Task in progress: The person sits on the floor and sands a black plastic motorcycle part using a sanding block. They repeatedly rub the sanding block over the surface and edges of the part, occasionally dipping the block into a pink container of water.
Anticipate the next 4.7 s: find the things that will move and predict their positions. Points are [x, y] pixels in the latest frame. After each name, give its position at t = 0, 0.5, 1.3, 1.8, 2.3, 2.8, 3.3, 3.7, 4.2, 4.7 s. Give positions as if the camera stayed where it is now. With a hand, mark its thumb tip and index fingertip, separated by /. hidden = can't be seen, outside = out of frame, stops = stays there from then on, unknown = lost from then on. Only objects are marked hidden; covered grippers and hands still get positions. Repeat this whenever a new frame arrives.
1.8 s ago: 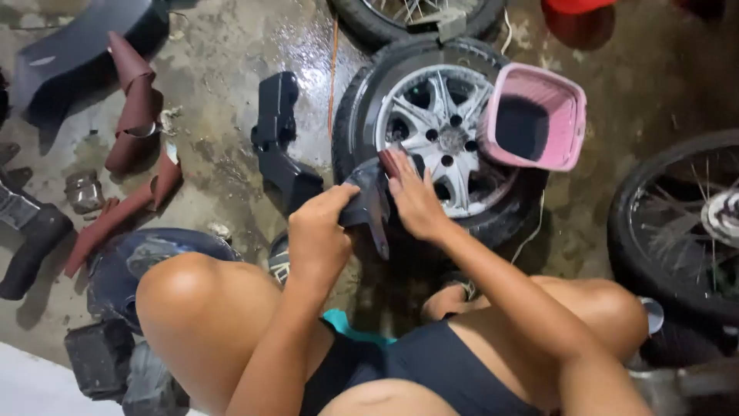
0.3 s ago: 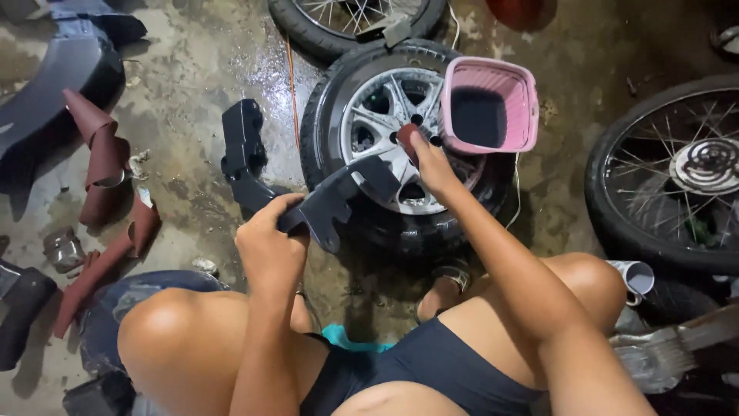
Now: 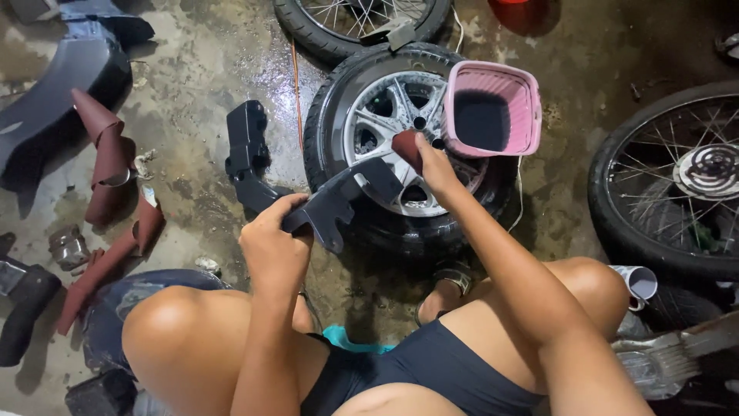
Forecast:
reddish-brown sandpaper sanding block: [408, 147] [404, 154] [379, 169] [374, 169] [383, 187] [380, 181] [400, 153] [420, 140] [418, 127] [448, 123]
right hand: [409, 131]/[397, 145] [416, 130]/[410, 148] [374, 212]/[379, 162] [374, 218]/[377, 162] [380, 233]/[385, 180] [372, 227]/[384, 175] [383, 197]/[405, 136] [379, 159]/[416, 117] [394, 147]/[413, 107] [445, 126]/[445, 128]

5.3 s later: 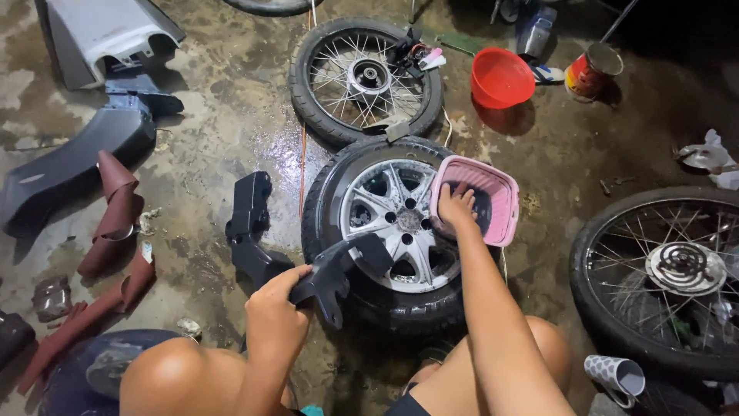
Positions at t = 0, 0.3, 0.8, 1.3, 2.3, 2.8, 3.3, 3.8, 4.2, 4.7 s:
reddish-brown sandpaper sanding block: [455, 194] [455, 205] [474, 199] [427, 210] [370, 262] [362, 248] [372, 243] [380, 256] [387, 254] [377, 255]
left hand: [298, 301]/[309, 268] [303, 294]/[308, 268] [299, 292]/[307, 268] [296, 290]/[309, 266] [296, 287]/[317, 263] [285, 287]/[305, 264] [288, 271]/[309, 255] [295, 272]/[312, 257] [290, 274]/[306, 258] [284, 275]/[302, 260]
right hand: [447, 183]/[465, 184] [441, 211]/[464, 203] [455, 207]/[477, 195] [418, 235]/[430, 205] [349, 315]/[372, 258] [343, 302]/[366, 248] [348, 290]/[374, 243] [354, 297]/[383, 251] [349, 297]/[389, 253] [350, 301]/[378, 255]

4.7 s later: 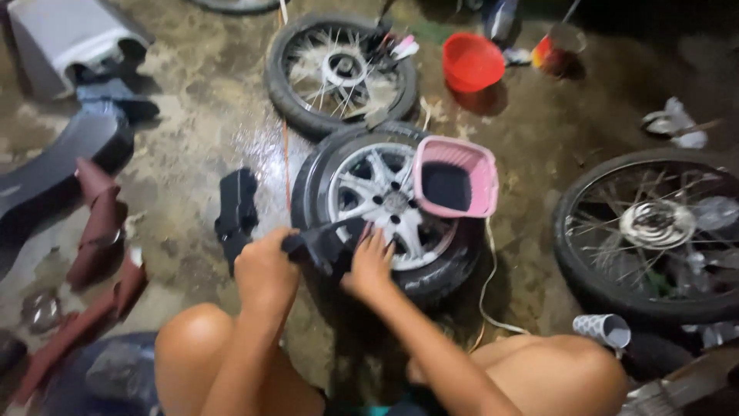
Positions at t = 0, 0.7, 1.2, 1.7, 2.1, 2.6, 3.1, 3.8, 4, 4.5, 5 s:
black plastic motorcycle part: [327, 242] [319, 247] [319, 248] [317, 250] [316, 249] [317, 247] [316, 247] [317, 248] [321, 247] [315, 250] [310, 254]
reddish-brown sandpaper sanding block: [367, 235] [344, 232] [345, 229] [334, 227] [333, 223] [339, 215] [336, 217] [342, 213] [342, 213] [328, 224] [326, 229]
right hand: [345, 281]/[369, 235] [343, 296]/[348, 235] [347, 260]/[347, 227] [342, 286]/[338, 221] [337, 283]/[333, 223] [339, 277]/[338, 217] [336, 281]/[333, 217] [332, 278]/[336, 210] [337, 277]/[341, 213] [323, 295]/[321, 226] [307, 311]/[316, 225]

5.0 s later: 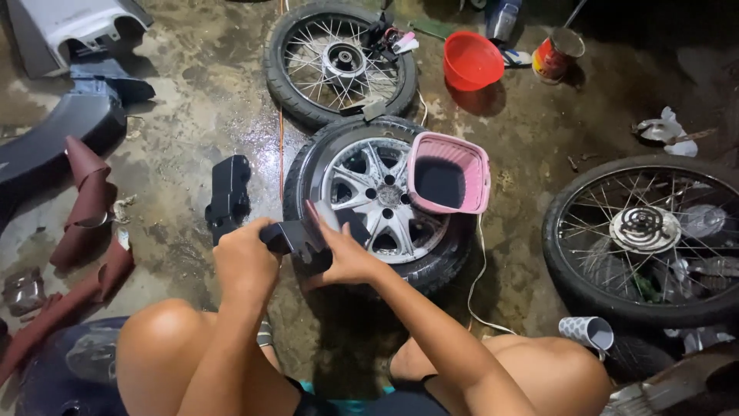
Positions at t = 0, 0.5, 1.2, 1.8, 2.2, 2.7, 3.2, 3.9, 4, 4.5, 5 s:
black plastic motorcycle part: [300, 240] [308, 239] [299, 240] [301, 239] [302, 237] [304, 237] [310, 233] [314, 232] [313, 233] [311, 232] [301, 237]
reddish-brown sandpaper sanding block: [318, 216] [336, 204] [329, 209] [315, 226] [333, 210] [330, 198] [377, 163] [360, 178] [354, 182] [342, 194] [310, 219]
right hand: [295, 296]/[308, 211] [331, 273]/[331, 203] [348, 252]/[327, 208] [325, 270]/[309, 223] [344, 225]/[336, 205] [314, 280]/[334, 195] [368, 201]/[376, 160] [329, 228]/[359, 180] [327, 235]/[355, 183] [310, 245]/[342, 185] [287, 297]/[301, 211]

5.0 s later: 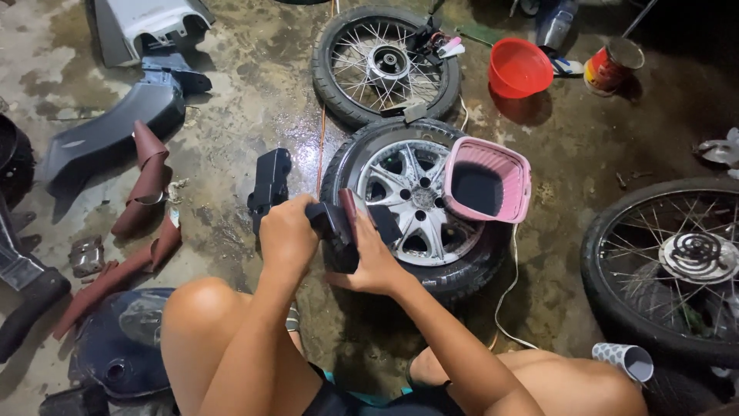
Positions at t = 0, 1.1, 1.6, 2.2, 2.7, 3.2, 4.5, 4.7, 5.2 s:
reddish-brown sandpaper sanding block: [350, 211] [348, 221] [348, 215] [370, 207] [350, 217] stops
right hand: [322, 283]/[342, 204] [318, 277]/[342, 204] [318, 286]/[339, 204] [351, 251]/[367, 196] [318, 281]/[337, 195] [319, 274]/[336, 199] [318, 283]/[341, 197] [323, 278]/[341, 195] [317, 283]/[343, 198]

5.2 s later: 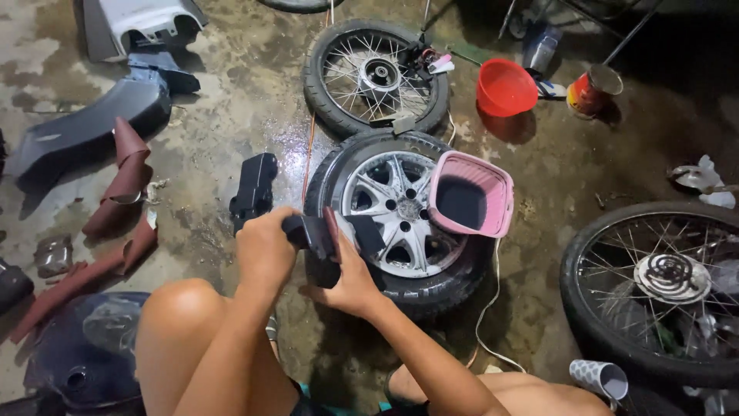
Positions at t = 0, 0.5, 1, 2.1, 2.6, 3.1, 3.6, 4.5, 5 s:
black plastic motorcycle part: [321, 240] [330, 233] [341, 192] [385, 188] [389, 204] [400, 201] [392, 203] [389, 203] [389, 198]
reddish-brown sandpaper sanding block: [334, 230] [367, 207] [468, 192] [440, 209] [436, 209] [437, 209] [435, 210] [446, 193] [376, 240]
left hand: [283, 240]/[298, 221] [285, 236]/[304, 215] [303, 200]/[314, 187] [351, 210]/[352, 199] [366, 244]/[357, 223] [368, 248]/[378, 213] [358, 256]/[372, 226] [361, 260]/[367, 220] [368, 263]/[368, 221]
right hand: [295, 295]/[326, 207] [356, 211]/[359, 185] [465, 187]/[463, 188] [436, 207]/[443, 205] [430, 208]/[435, 208] [432, 211]/[433, 213] [429, 206]/[432, 211] [442, 196]/[445, 187] [358, 261]/[377, 234]

